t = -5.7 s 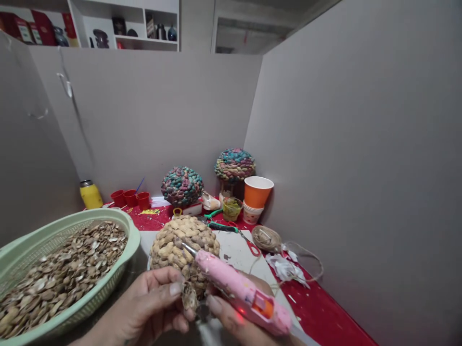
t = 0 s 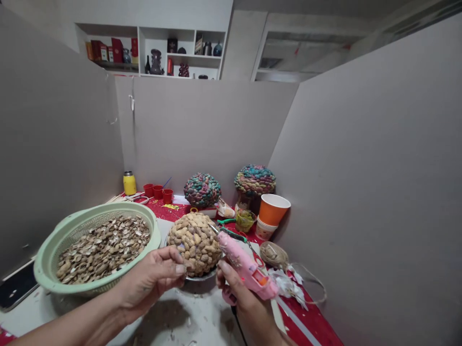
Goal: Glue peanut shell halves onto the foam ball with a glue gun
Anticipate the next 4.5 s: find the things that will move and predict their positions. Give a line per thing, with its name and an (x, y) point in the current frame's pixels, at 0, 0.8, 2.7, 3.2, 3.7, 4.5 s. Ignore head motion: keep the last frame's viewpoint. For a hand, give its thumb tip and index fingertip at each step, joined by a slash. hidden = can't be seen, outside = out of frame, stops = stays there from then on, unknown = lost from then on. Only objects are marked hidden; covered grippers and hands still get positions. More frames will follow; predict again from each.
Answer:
pink hot glue gun: (244, 264) (229, 278) (240, 264) (239, 273) (229, 303) (227, 306)
peanut shell half: hidden (203, 283) (194, 274) (182, 249) (188, 263) (188, 266)
left hand: (187, 271)/(181, 264) (204, 282)/(199, 281) (195, 274)/(185, 274) (183, 248)/(176, 246) (188, 259)/(182, 257) (186, 264)/(181, 260)
right hand: (219, 265)/(218, 279) (210, 278)/(215, 290) (223, 259)/(221, 261) (225, 275)/(224, 280) (218, 309)/(220, 308) (216, 307)/(223, 312)

